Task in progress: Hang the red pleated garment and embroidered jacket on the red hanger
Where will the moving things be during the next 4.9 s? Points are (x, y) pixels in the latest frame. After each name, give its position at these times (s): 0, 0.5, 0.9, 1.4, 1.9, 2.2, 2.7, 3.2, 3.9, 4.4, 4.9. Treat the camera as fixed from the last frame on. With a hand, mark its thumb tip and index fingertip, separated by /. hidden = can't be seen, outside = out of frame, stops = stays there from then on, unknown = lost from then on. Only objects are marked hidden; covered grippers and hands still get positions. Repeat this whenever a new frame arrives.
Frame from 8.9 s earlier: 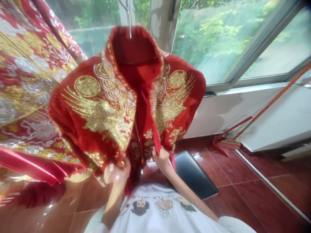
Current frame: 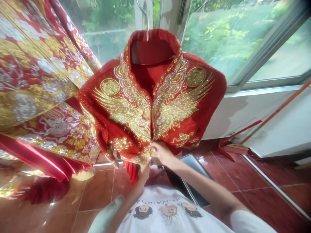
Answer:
red jacket with gold embroidery: (151, 107) (148, 113) (148, 111) (148, 112) (148, 114) (149, 115) (149, 115) (152, 115) (154, 115) (153, 119) (143, 117)
right hand: (149, 145)/(152, 148) (151, 98)/(154, 104) (178, 73)/(182, 53) (174, 66)/(178, 56) unknown

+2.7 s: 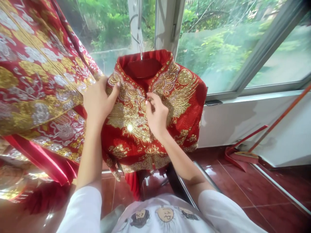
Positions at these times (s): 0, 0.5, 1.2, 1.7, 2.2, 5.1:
red jacket with gold embroidery: (146, 120) (148, 119) (151, 120) (150, 123) (143, 122) (216, 193)
red pleated garment: (135, 184) (135, 184) (135, 184) (135, 184) hidden (142, 122)
left hand: (119, 84)/(113, 85) (120, 86)/(113, 87) (112, 74)/(102, 91) (122, 84)/(120, 88) (163, 177)/(163, 182) (101, 128)/(100, 122)
right hand: (148, 102)/(145, 96) (149, 123)/(157, 119) (160, 172)/(168, 173) (166, 179)/(176, 181) unknown

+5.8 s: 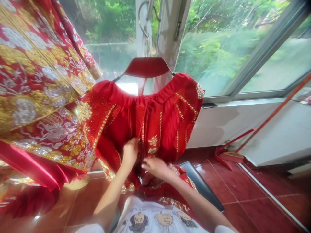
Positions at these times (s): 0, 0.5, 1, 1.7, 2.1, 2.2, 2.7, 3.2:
red jacket with gold embroidery: (168, 188) (186, 208) stops
red pleated garment: (145, 126) (149, 136) (152, 138) (152, 138) (150, 139) (148, 135) (147, 138) (150, 140)
left hand: (137, 141)/(140, 142) (145, 131)/(143, 121) (146, 109)/(146, 105) (148, 140)/(144, 138) (143, 152)/(126, 156) (138, 175)/(122, 172) (145, 117)/(144, 120) (140, 125)/(151, 112)
right hand: (142, 166)/(145, 167) (149, 110)/(142, 97) (152, 103)/(148, 104) (149, 148)/(157, 148) (172, 128)/(163, 119) (169, 129)/(162, 122) (152, 122)/(148, 125) (147, 127)/(145, 134)

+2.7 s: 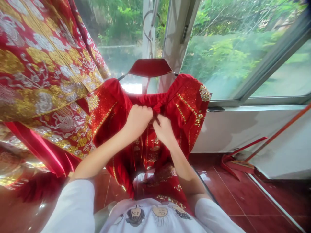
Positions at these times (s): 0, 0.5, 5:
red pleated garment: (147, 133) (150, 135) (135, 143)
left hand: (146, 114)/(146, 116) (141, 120)/(152, 108) unknown
right hand: (153, 119)/(149, 121) (147, 122)/(146, 129) (195, 81)/(188, 84)

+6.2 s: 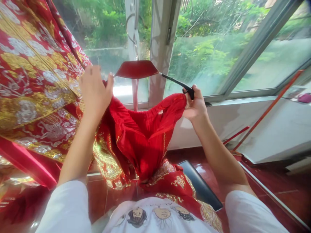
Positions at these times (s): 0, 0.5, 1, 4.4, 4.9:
red pleated garment: (138, 136) (141, 139) (144, 138) (142, 124) (146, 128)
red hanger: (137, 69) (137, 69) (137, 70) (128, 70) (150, 72)
left hand: (116, 75)/(109, 70) (190, 85)/(182, 90) (191, 85)/(183, 90) (169, 74)/(161, 83) (158, 81)/(160, 63)
right hand: (192, 84)/(181, 90) (192, 84)/(185, 90) (197, 90)/(199, 77) (182, 66)/(181, 68) (170, 81)/(167, 62)

